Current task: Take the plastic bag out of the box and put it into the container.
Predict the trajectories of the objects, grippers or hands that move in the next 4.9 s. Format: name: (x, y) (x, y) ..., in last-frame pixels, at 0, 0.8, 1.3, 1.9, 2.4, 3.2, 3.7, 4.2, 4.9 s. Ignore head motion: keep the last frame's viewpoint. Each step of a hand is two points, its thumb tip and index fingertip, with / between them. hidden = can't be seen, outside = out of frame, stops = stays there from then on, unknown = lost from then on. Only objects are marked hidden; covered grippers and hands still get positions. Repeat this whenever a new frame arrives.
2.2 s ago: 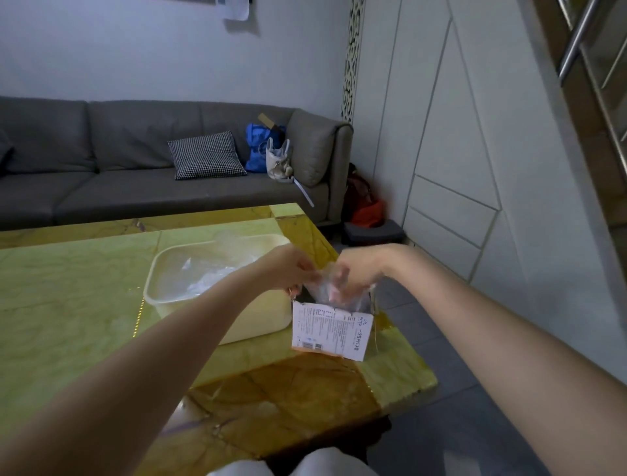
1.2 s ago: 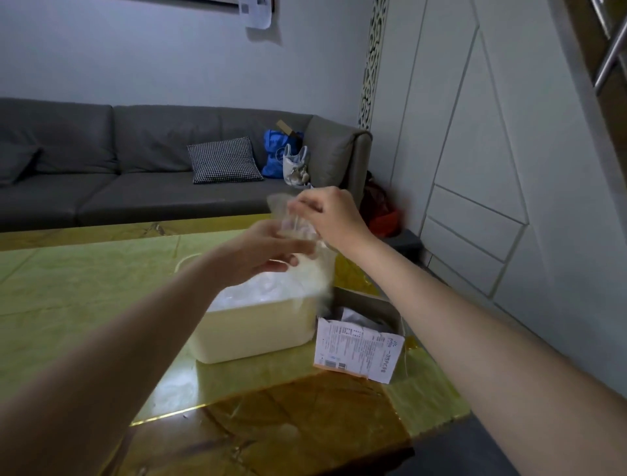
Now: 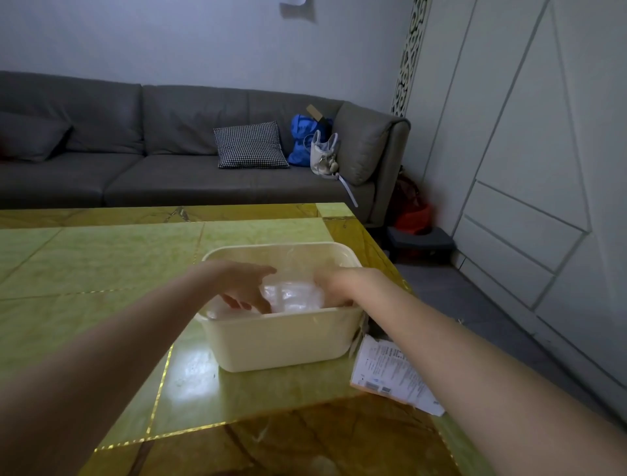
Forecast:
clear plastic bag: hidden (402, 326) (424, 325) (392, 240) (381, 223) (313, 215) (303, 278) (294, 295) hidden
left hand: (273, 308)/(277, 264) (389, 324)/(395, 320) (405, 309)/(401, 294) (370, 241)/(368, 247) (339, 233)/(336, 243) (241, 231)/(253, 225) (274, 315)/(291, 272) (268, 316)/(286, 274) (375, 293)/(382, 283)
right hand: (324, 306)/(320, 290) (404, 330)/(420, 329) (401, 296)/(409, 299) (397, 263)/(391, 259) (417, 204)/(409, 215) (374, 188)/(368, 183) (334, 252)/(332, 262) (318, 310)/(303, 276) (401, 323)/(413, 315)

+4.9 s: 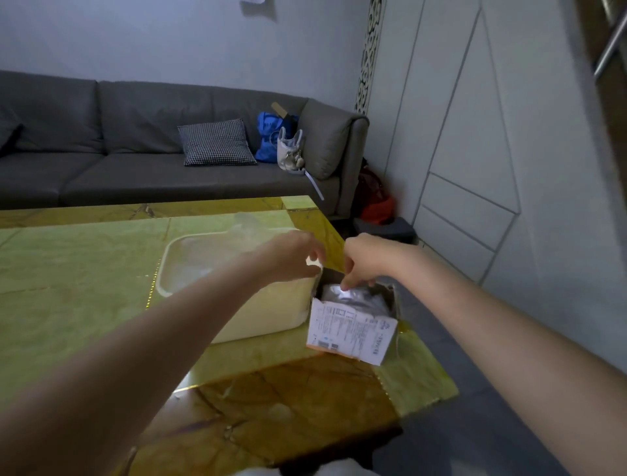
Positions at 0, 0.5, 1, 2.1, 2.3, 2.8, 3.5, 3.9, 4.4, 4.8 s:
clear plastic bag: (349, 295) (358, 288) (332, 235) (283, 219) (252, 227) (258, 262) (253, 271) hidden hidden hidden
clear plastic bag: hidden hidden hidden hidden hidden hidden hidden hidden (356, 288) (335, 240)
left hand: (319, 265)/(326, 257) (335, 270)/(335, 269) (305, 218)/(312, 226) (262, 216)/(260, 232) (207, 204)/(203, 218) (233, 290)/(243, 254) (225, 288)/(238, 250) (304, 252)/(313, 248) (340, 268)/(334, 272) (312, 215)/(316, 220)
right hand: (341, 288)/(352, 282) (334, 267)/(350, 272) (335, 255)/(343, 280) (301, 173)/(303, 182) (290, 182)/(293, 201) (285, 232)/(290, 242) (281, 282)/(268, 260) (329, 273)/(344, 275) (335, 271)/(347, 268) (336, 305)/(342, 294)

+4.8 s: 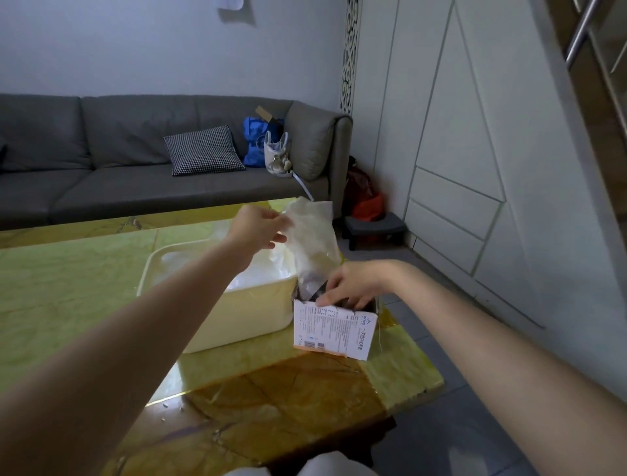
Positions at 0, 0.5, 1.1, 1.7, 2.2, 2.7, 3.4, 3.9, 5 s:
clear plastic bag: (312, 240) (300, 224) (283, 237) (221, 255) (241, 267) (233, 277) (229, 272) (213, 278) hidden
left hand: (287, 217)/(292, 221) (275, 203)/(267, 210) (294, 193)/(284, 173) (171, 222)/(149, 226) (205, 299)/(222, 254) (203, 297)/(210, 267) (199, 267)/(227, 246) (218, 239)/(229, 234) (315, 285)/(324, 268)
right hand: (315, 304)/(324, 293) (311, 221)/(294, 230) (276, 192)/(272, 196) (264, 205)/(259, 209) (265, 228)/(261, 214) (266, 283)/(263, 270) (250, 281)/(249, 260) (240, 288)/(248, 275) (320, 286)/(330, 282)

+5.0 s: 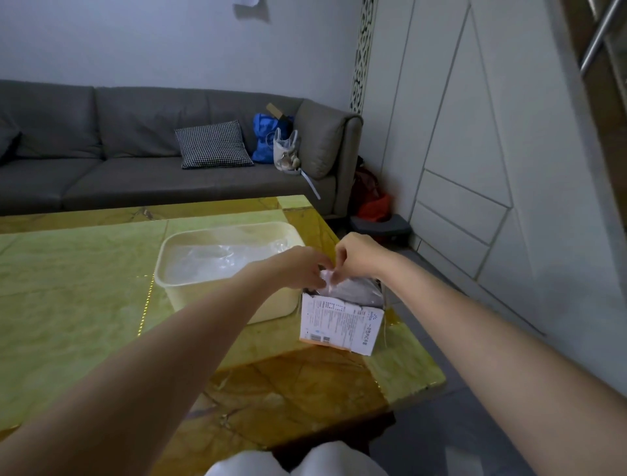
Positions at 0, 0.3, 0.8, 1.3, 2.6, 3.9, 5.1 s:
clear plastic bag: (343, 287) (338, 284) (323, 272) (318, 252) (286, 215) (252, 257) hidden
left hand: (325, 279)/(333, 264) (316, 263)/(314, 268) (315, 248)/(308, 247) (285, 219)/(281, 215) (283, 212)/(276, 221) (221, 278)/(232, 248) (321, 300)/(321, 295)
right hand: (330, 281)/(340, 277) (328, 259)/(337, 270) (321, 298)/(338, 287) (345, 278)/(352, 277) (285, 153)/(281, 159) (265, 222)/(256, 215) (336, 263)/(335, 266)

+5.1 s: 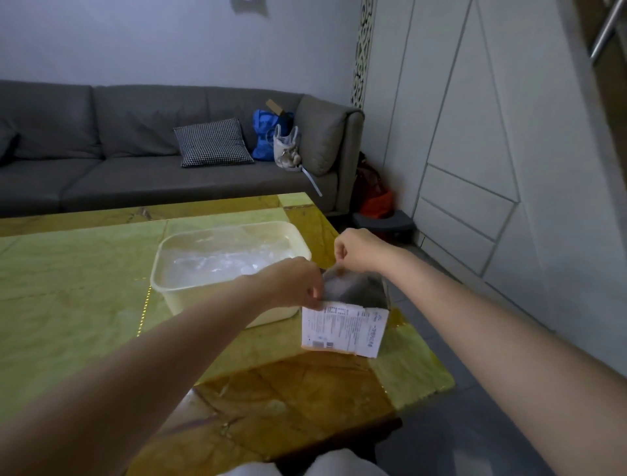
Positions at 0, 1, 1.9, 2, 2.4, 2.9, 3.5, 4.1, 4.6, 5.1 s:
clear plastic bag: (347, 283) (324, 207) (233, 207) (233, 224) (246, 252) (229, 264) (240, 269) hidden hidden hidden
clear plastic bag: hidden hidden hidden hidden hidden hidden hidden (345, 290) (354, 274) (326, 240)
left hand: (324, 303)/(324, 297) (288, 195)/(289, 198) (197, 185)/(192, 197) (177, 175)/(161, 172) (222, 282)/(223, 248) (217, 259)/(230, 245) (218, 290)/(224, 251) (309, 253)/(318, 251) (332, 257)/(324, 261) (307, 207)/(306, 219)
right hand: (339, 264)/(338, 267) (339, 204)/(336, 215) (264, 164)/(257, 170) (272, 184)/(267, 191) (270, 225)/(279, 218) (250, 277)/(244, 245) (263, 280)/(253, 249) (331, 287)/(347, 272) (332, 240)/(339, 240) (344, 282)/(346, 277)

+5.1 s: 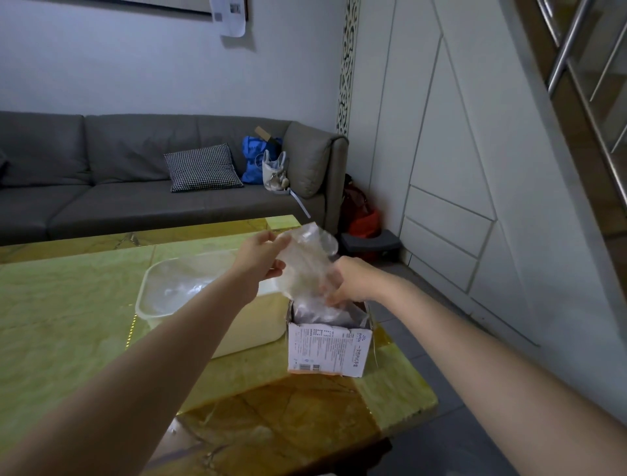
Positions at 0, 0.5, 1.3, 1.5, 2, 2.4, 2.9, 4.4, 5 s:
clear plastic bag: (308, 263) (305, 261) (316, 253) (310, 269) (239, 227) (230, 272) (229, 287) hidden hidden
clear plastic bag: hidden hidden hidden hidden hidden hidden hidden (298, 262) (276, 246)
left hand: (289, 233)/(288, 243) (282, 234)/(284, 241) (259, 225)/(247, 229) (318, 235)/(321, 238) (164, 213)/(169, 230) (220, 285)/(217, 242) (225, 305)/(224, 268) (274, 247)/(283, 259) (250, 232)/(246, 242)
right hand: (326, 304)/(328, 298) (295, 261)/(295, 257) (342, 198)/(337, 203) (288, 220)/(286, 223) (290, 194)/(284, 199) (261, 235)/(259, 246) (233, 301)/(238, 276) (322, 313)/(322, 310) (282, 192)/(278, 223)

